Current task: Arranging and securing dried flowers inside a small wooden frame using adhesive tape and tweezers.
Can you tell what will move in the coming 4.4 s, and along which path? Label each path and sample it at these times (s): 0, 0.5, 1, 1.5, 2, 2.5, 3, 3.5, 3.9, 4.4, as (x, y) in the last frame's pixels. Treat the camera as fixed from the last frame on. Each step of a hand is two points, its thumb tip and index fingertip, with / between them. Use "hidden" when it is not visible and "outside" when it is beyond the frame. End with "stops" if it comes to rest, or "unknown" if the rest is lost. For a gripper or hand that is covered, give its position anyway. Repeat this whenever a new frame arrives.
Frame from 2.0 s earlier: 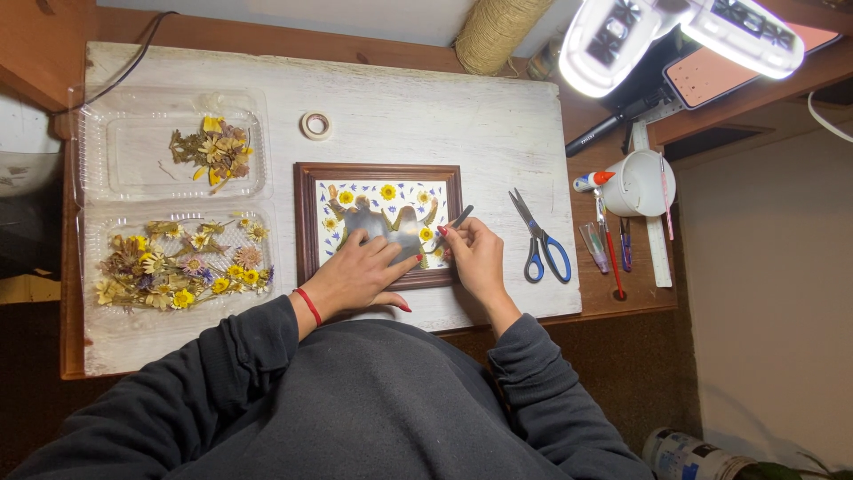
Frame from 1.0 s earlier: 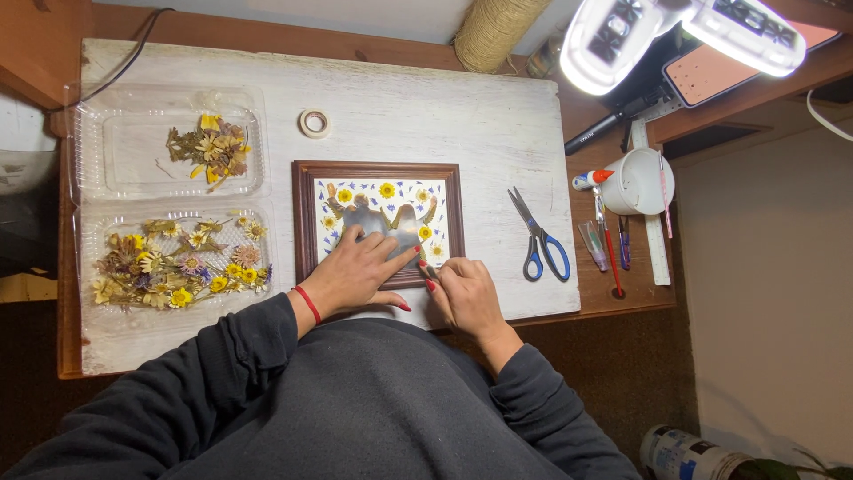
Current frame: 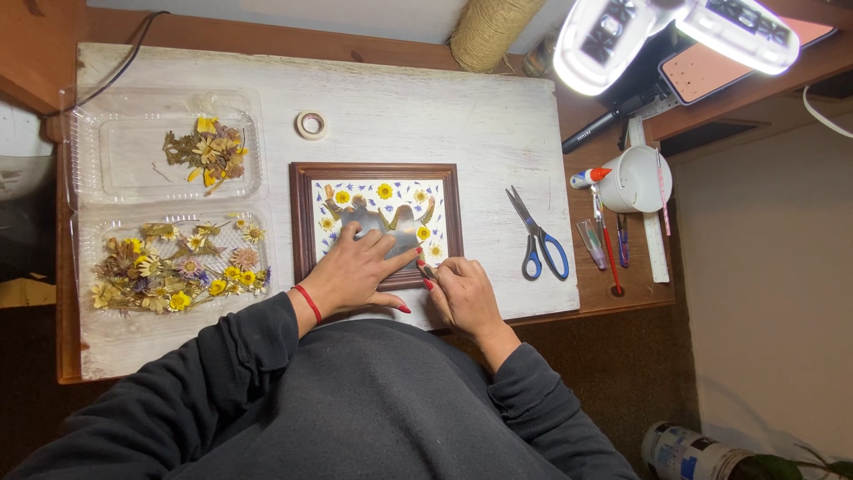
metal tweezers: (429, 272) (431, 269) (429, 269) (433, 268) (433, 267) (429, 262) (484, 212) (481, 195) (475, 197) (479, 202)
left hand: (404, 311)/(414, 249) (404, 311)/(417, 248) (404, 312)/(415, 249) (402, 311)/(412, 244) (403, 313)/(408, 236) (402, 314)/(405, 229) (330, 168)/(330, 147) (316, 145)/(323, 135) (319, 134)/(318, 123) (320, 132)/(315, 126)
right hand: (429, 283)/(432, 273) (434, 280)/(438, 273) (430, 279)/(436, 271) (439, 277)/(435, 265) (440, 279)/(443, 270) (431, 274)/(434, 262) (476, 218)/(468, 232) (470, 198)/(485, 216) (462, 208)/(483, 205) (488, 222)/(493, 214)

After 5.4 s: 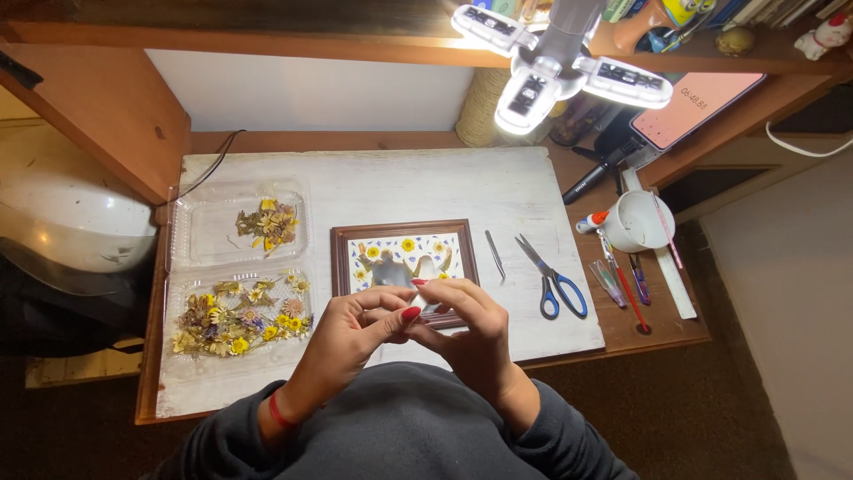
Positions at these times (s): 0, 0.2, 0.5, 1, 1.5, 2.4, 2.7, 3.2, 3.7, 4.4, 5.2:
small roll of white tape: (416, 304) (419, 311) (410, 317) (396, 344) (396, 344) (403, 326) stops
left hand: (402, 316)/(413, 316) (401, 320)/(416, 318) (393, 326)/(404, 307) (404, 365)/(405, 320) (402, 358)/(408, 326) (410, 350)/(409, 305) (410, 346)/(409, 304) stops
right hand: (407, 325)/(423, 283) (409, 332)/(420, 289) (407, 341)/(420, 308) (415, 361)/(420, 338) (419, 353)/(421, 338) (422, 331)/(422, 317) (422, 328)/(421, 319) (418, 333)/(420, 319) (419, 329)/(423, 319) (420, 333)/(418, 316) (421, 317)/(421, 313)

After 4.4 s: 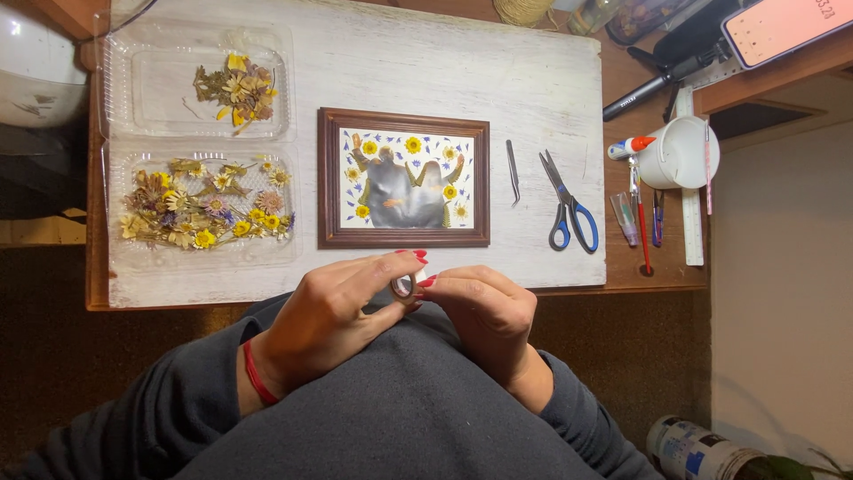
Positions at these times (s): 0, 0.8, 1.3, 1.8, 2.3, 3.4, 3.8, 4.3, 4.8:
left hand: (410, 307)/(416, 261) (413, 309)/(420, 270) (417, 310)/(418, 257) (414, 308)/(417, 259) (414, 309)/(419, 259) (411, 308)/(414, 277) (411, 314)/(415, 282) (413, 311)/(415, 278) (410, 309)/(414, 267)
right hand: (426, 297)/(427, 279) (430, 279)/(432, 277) (435, 283)/(437, 274) (426, 286)/(429, 278) (427, 294)/(428, 280) (419, 300)/(426, 288) (424, 300)/(436, 288) (424, 287)/(436, 285) (434, 287)/(437, 276)

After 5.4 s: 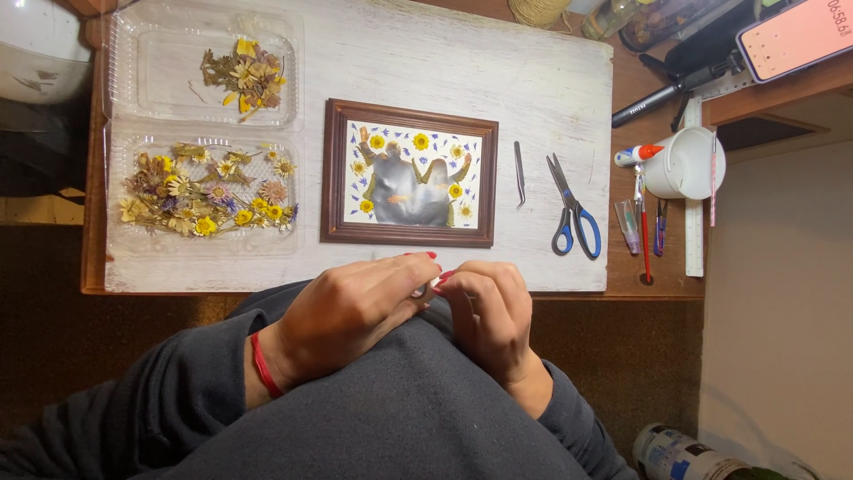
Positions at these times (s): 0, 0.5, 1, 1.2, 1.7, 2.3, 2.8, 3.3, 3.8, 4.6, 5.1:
blue and black scissors: (570, 204) (570, 204) (570, 204) (570, 204) (570, 204) (570, 204) (570, 204) (570, 204) (571, 204) (579, 210) (504, 290)
left hand: (419, 308)/(436, 266) (418, 311)/(435, 276) (425, 317)/(433, 271) (425, 311)/(422, 254) (414, 299)/(424, 265) (412, 305)/(420, 263) (416, 301)/(424, 261) (423, 308)/(434, 278) (419, 308)/(432, 274) (416, 302)/(432, 269) (420, 298)/(434, 263)
right hand: (445, 278)/(452, 279) (447, 277)/(455, 278) (448, 282)/(448, 272) (443, 284)/(444, 272) (432, 292)/(438, 286) (446, 278)/(444, 277) (433, 294)/(444, 282) (440, 288)/(450, 282) (566, 239)/(583, 217) (577, 245)/(601, 221) (533, 323)/(520, 280)

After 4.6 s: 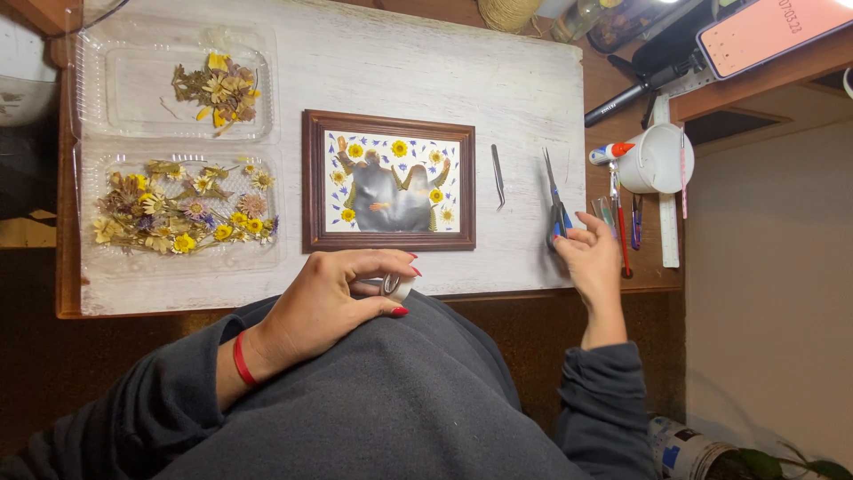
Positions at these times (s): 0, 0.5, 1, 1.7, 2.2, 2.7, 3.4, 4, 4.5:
small roll of white tape: (396, 285) (400, 282) (400, 282) (399, 287) (397, 288) (398, 285) (351, 118) (353, 90) (356, 66)
blue and black scissors: (557, 207) (487, 289) (485, 292) (475, 291) (475, 291) (474, 294) (555, 211) (563, 206) (573, 211)
left hand: (398, 305)/(413, 272) (402, 301)/(414, 266) (399, 302)/(412, 267) (401, 307)/(416, 273) (402, 308)/(418, 276) (403, 305)/(419, 270) (363, 136)/(368, 94) (368, 75)/(375, 54) (406, 219)/(449, 217)
right hand: (557, 240)/(580, 216) (516, 320)/(502, 278) (515, 324)/(501, 282) (513, 323)/(494, 281) (515, 320)/(495, 282) (508, 329)/(490, 282) (543, 238)/(575, 221) (555, 234)/(580, 215) (477, 234)/(520, 223)

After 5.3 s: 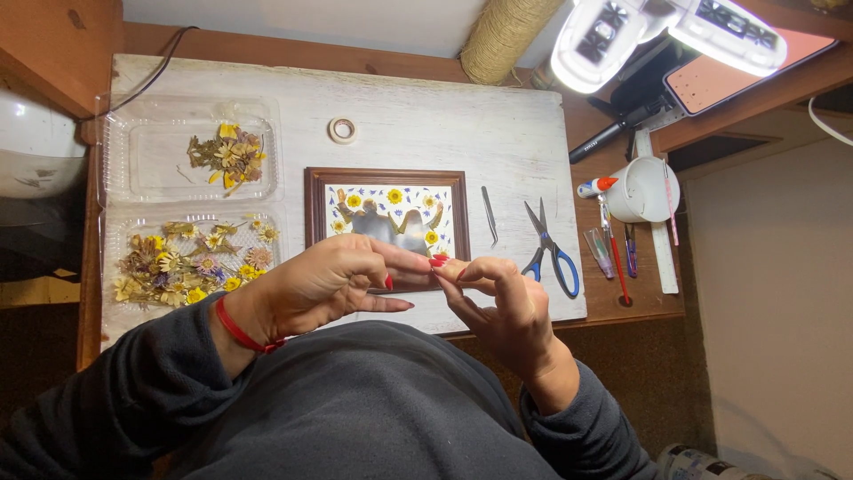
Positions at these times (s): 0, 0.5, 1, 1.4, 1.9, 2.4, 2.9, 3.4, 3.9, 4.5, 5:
small cut piece of white tape: (433, 269) (434, 277) (436, 279) (439, 282) hidden hidden hidden hidden (433, 289) (429, 316) (424, 318)
left hand: (385, 277)/(433, 268) (389, 279)/(430, 272) (408, 260)/(437, 274) (420, 294)/(438, 281) (416, 301)/(446, 268) (400, 305)/(441, 266) (390, 312)/(438, 268) (398, 312)/(440, 263) (369, 242)/(431, 286) (379, 249)/(425, 311) (381, 243)/(419, 315)
right hand: (440, 281)/(466, 264) (453, 279)/(481, 263) (440, 280)/(467, 277) (457, 294)/(473, 278) (462, 291)/(452, 274) (452, 290)/(448, 272) (450, 286)/(446, 270) (455, 282)/(446, 267) (465, 303)/(481, 289) (448, 323)/(466, 307) (461, 326)/(474, 328)

